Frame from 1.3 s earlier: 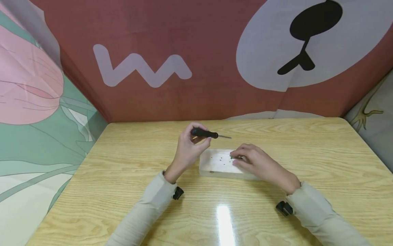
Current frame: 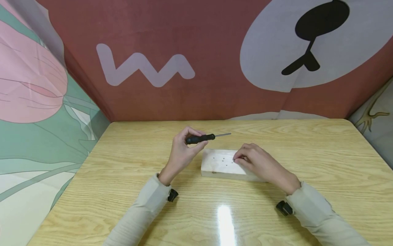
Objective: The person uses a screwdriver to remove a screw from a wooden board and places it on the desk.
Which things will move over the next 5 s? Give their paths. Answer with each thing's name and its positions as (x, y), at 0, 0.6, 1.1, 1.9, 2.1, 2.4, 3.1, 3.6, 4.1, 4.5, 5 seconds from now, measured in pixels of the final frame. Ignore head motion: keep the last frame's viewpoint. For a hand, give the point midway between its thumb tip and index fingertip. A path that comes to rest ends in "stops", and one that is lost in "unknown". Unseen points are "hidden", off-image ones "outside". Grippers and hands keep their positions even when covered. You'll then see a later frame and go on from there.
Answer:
black-handled screwdriver: (208, 137) (202, 138) (198, 137) (194, 136) (194, 136) (192, 135) (190, 137) (186, 140) (184, 144) (184, 148) (184, 149)
small metal screw: (234, 161) (244, 158) (258, 151) (270, 151) (273, 150) (278, 148) (288, 146) (290, 149) (290, 152) (290, 153) (292, 156)
left hand: (206, 141) (200, 142) (196, 140) (193, 139) (192, 138) (191, 137) (190, 138) (184, 143) (182, 148) (184, 151) (183, 153)
right hand: (236, 161) (248, 157) (260, 152) (274, 154) (276, 153) (281, 151) (291, 148) (294, 151) (293, 153) (294, 155) (295, 157)

